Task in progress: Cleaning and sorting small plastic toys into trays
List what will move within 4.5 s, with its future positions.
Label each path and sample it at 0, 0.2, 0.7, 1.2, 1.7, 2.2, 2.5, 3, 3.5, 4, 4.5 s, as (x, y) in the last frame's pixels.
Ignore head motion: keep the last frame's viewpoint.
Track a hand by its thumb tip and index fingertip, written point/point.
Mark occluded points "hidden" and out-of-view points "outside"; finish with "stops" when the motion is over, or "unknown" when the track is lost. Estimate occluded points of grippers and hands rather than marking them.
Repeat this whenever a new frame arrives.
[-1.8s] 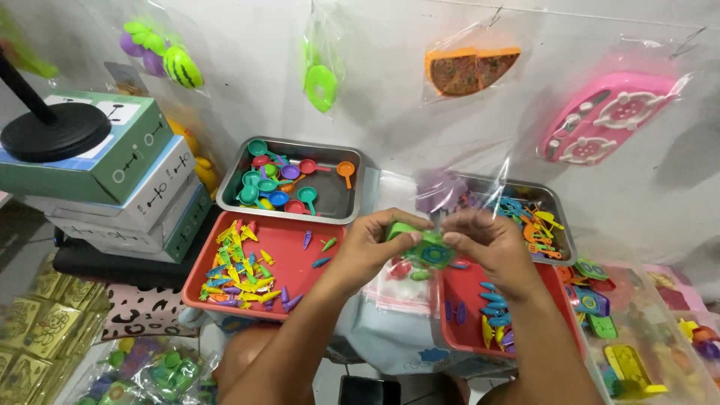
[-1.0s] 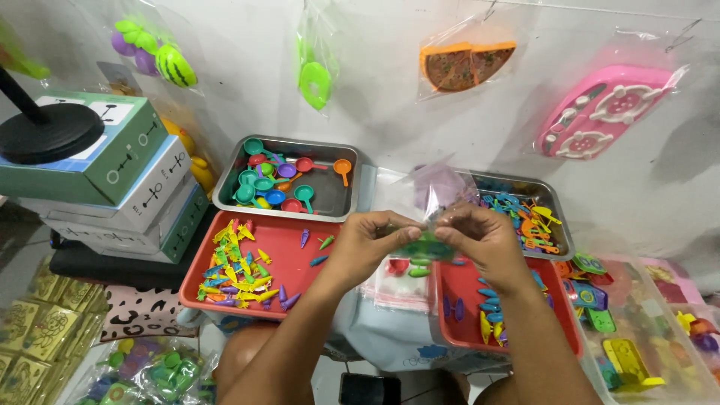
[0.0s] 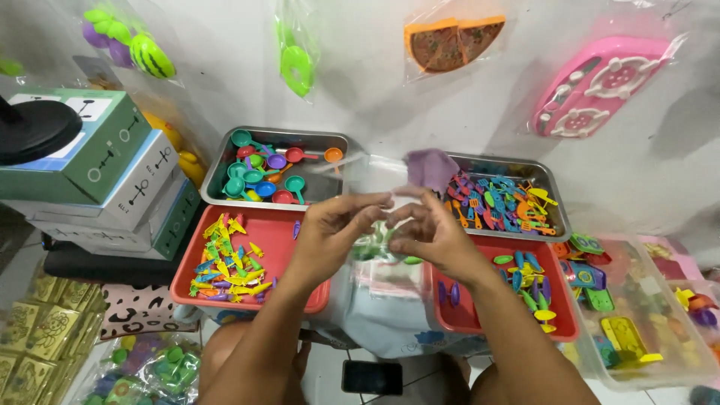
green toy stove: (370, 245) (368, 273) (346, 233) (336, 230) (329, 227) (323, 231) (305, 233) (363, 276) (393, 271) (394, 276) (391, 271)
clear plastic bag: (366, 205) (371, 232) (341, 195) (322, 168) (319, 163) (302, 164) (299, 164) (385, 217) (408, 228) (414, 265) (410, 270)
red toy pan: hidden hidden (392, 253) (426, 209) (387, 245) stops
green toy vegetable bunch: (413, 259) (413, 259) (413, 259) (413, 259) (413, 259) (406, 235) (401, 230) stops
left hand: (381, 213)/(386, 197) (371, 196)/(381, 192) (330, 180)/(343, 174) (307, 170)/(324, 165) (288, 170)/(306, 160) (283, 173)/(302, 162) (278, 173)/(295, 160) (366, 199)/(385, 193) (400, 216)/(405, 200) (360, 259)/(381, 275) (316, 204)/(328, 198)
right hand: (388, 249)/(394, 190) (384, 252)/(379, 230) (400, 254)/(397, 245) (436, 209)/(441, 200) (447, 215)/(444, 197) (424, 241)/(408, 207) (426, 226)/(418, 194) (465, 195)/(431, 192) (425, 221)/(420, 209) (459, 260)/(441, 239) (416, 180)/(439, 161)

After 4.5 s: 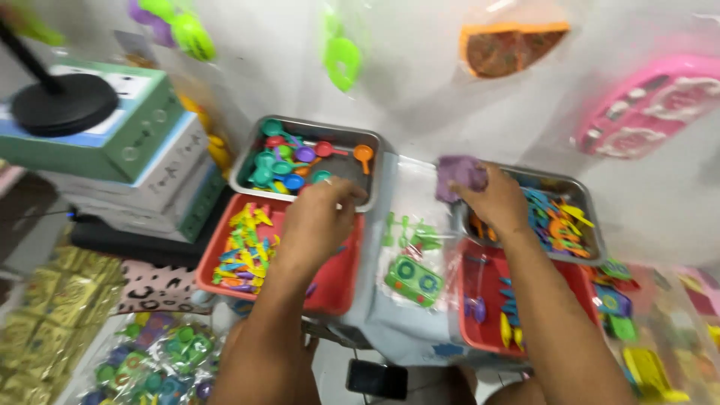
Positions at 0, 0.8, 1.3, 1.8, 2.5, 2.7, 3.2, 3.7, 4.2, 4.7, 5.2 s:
teal toy pan: (321, 178) (334, 165) (378, 152) hidden hidden hidden hidden (447, 183) (424, 209) (426, 215) (426, 215)
purple cloth: (459, 177) (461, 191) (463, 178) (438, 200) (441, 200) (440, 208) (455, 194) (482, 178) (590, 172) (499, 170) (468, 185)
left hand: (350, 205)/(363, 200) (319, 174)/(308, 167) (370, 174)/(372, 170) (414, 215)/(416, 216) (415, 204)/(424, 205) (410, 207)/(424, 206) (425, 198)/(438, 200) (429, 195)/(435, 190) (412, 208)/(415, 201) (399, 238)/(436, 208) (439, 237)/(439, 237)
right hand: (450, 188)/(475, 170) (475, 184)/(477, 179) (475, 183)/(476, 177) (448, 212)/(442, 189) (450, 211)/(437, 199) (436, 203)/(434, 193) (449, 197)/(439, 193) (464, 192)/(454, 204) (633, 171)/(594, 148) (486, 161)/(500, 155) (516, 224)/(494, 196)

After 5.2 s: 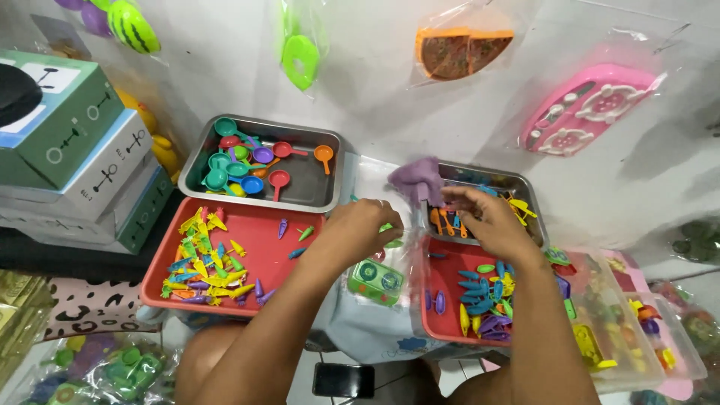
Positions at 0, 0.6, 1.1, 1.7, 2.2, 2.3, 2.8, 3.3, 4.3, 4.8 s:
green toy stove: (376, 281) (368, 223) hidden hidden hidden hidden hidden (378, 247) (318, 209) (337, 225)
clear plastic bag: (396, 273) (386, 199) (382, 190) (413, 210) (426, 184) (424, 187) (406, 207) (399, 210) (312, 148) (349, 178)
red toy pan: (380, 249) (381, 250) (424, 269) (465, 211) (517, 171) (502, 161) (440, 187) (474, 153) (387, 267) (387, 267)
green toy cutlery set: (370, 231) (370, 231) (370, 231) hidden hidden hidden hidden hidden (361, 235) (435, 189)
left hand: (395, 234)/(395, 234) (351, 164)/(353, 183) (358, 169)/(365, 175) (419, 209)/(423, 183) (409, 191)/(412, 184) (413, 201)/(417, 190) (418, 206)/(420, 191) (396, 186)/(402, 175) (308, 128)/(316, 118) (354, 149)/(359, 138)
right hand: (465, 219)/(444, 193) (382, 257)/(386, 234) (411, 269)/(409, 260) (466, 204)/(469, 195) (524, 168)/(540, 151) (505, 160)/(524, 139) (446, 188)/(447, 173) (491, 154)/(496, 140) (381, 230)/(384, 226) (468, 193)/(472, 190)

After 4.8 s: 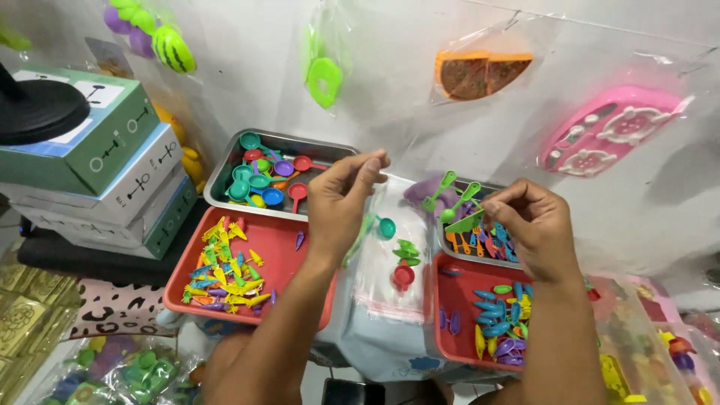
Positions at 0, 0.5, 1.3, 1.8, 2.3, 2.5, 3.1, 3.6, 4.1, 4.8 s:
green toy stove: (360, 236) (378, 248) (406, 265) (413, 264) (420, 264) (418, 264) (406, 272) (414, 268) (403, 274) (419, 267)
clear plastic bag: (374, 191) (440, 195) (422, 222) (438, 259) (439, 244) (437, 238) (423, 232) (424, 224) (430, 219) (445, 206)
green toy cutlery set: (456, 204) (427, 208) (452, 204) (525, 199) (501, 211) (474, 213) (441, 208) (437, 203) (437, 200) (453, 194)
left hand: (378, 163)/(383, 153) (423, 193)/(435, 187) (417, 197)/(427, 188) (450, 237)/(454, 227) (445, 231)/(450, 222) (445, 229)/(451, 217) (429, 205)/(432, 191) (420, 198)/(424, 188) (421, 200)/(418, 186) (443, 228)/(438, 187)
right hand: (490, 209)/(494, 206) (442, 187)/(449, 185) (471, 206)/(478, 197) (554, 207)/(570, 192) (516, 223)/(531, 207) (495, 217)/(501, 206) (441, 230)/(490, 158) (447, 217)/(444, 209) (453, 210)/(452, 210) (470, 202)/(470, 200)

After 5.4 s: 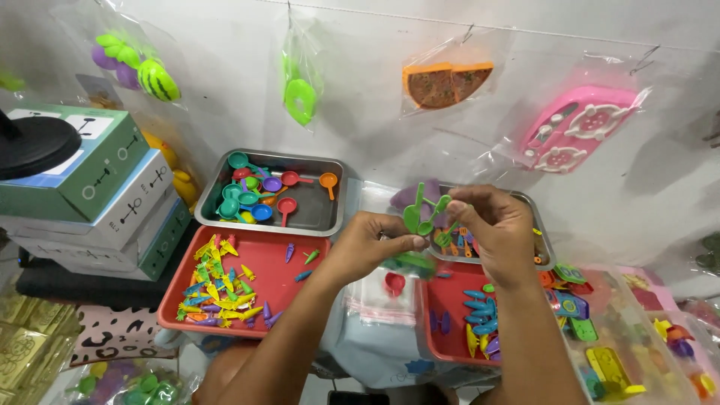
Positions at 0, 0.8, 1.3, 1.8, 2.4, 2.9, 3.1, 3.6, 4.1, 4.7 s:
green toy stove: (409, 263) (425, 268) (425, 259) (424, 262) (418, 257) (419, 264) (419, 271) (421, 273) (421, 256) (425, 253)
clear plastic bag: (444, 197) (462, 192) (465, 186) (464, 191) (452, 181) (455, 188) (447, 200) (454, 206) (453, 214) (446, 221)
green toy cutlery set: (428, 214) (438, 229) (434, 222) (429, 224) (425, 214) (431, 222) stops
left hand: (421, 249)/(417, 243) (425, 272)/(424, 255) (425, 266)/(423, 249) (422, 262)/(423, 246) (415, 257)/(414, 245) (415, 267)/(417, 249) (417, 272)/(421, 244) (419, 277)/(425, 229) (414, 270)/(417, 235) (418, 269)/(420, 230)
right hand: (453, 204)/(453, 195) (454, 205)/(460, 194) (442, 214)/(451, 201) (440, 216)/(447, 206) (438, 227)/(444, 204) (436, 223)/(438, 208) (428, 231)/(433, 212) (427, 238)/(428, 218) (451, 214)/(450, 205) (446, 221)/(448, 209)

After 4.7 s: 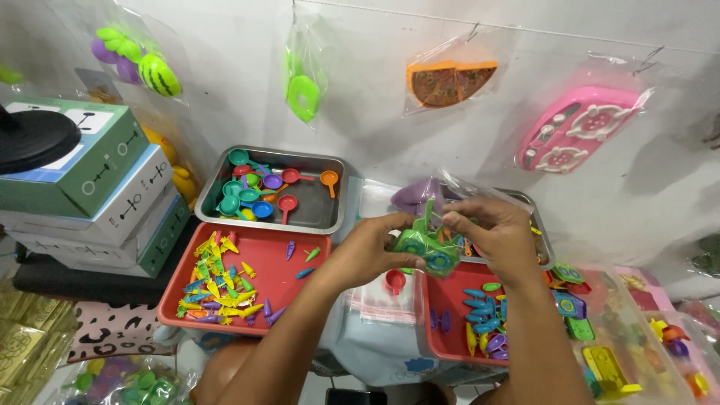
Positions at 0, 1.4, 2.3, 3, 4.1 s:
left hand: (419, 267)/(421, 228) (416, 275)/(427, 220) (416, 267)/(426, 212) (416, 275)/(426, 216) (417, 221)/(423, 220)
right hand: (448, 220)/(450, 208) (443, 229)/(449, 217) (455, 214)/(460, 205) (435, 230)/(439, 228) (443, 228)/(446, 215)

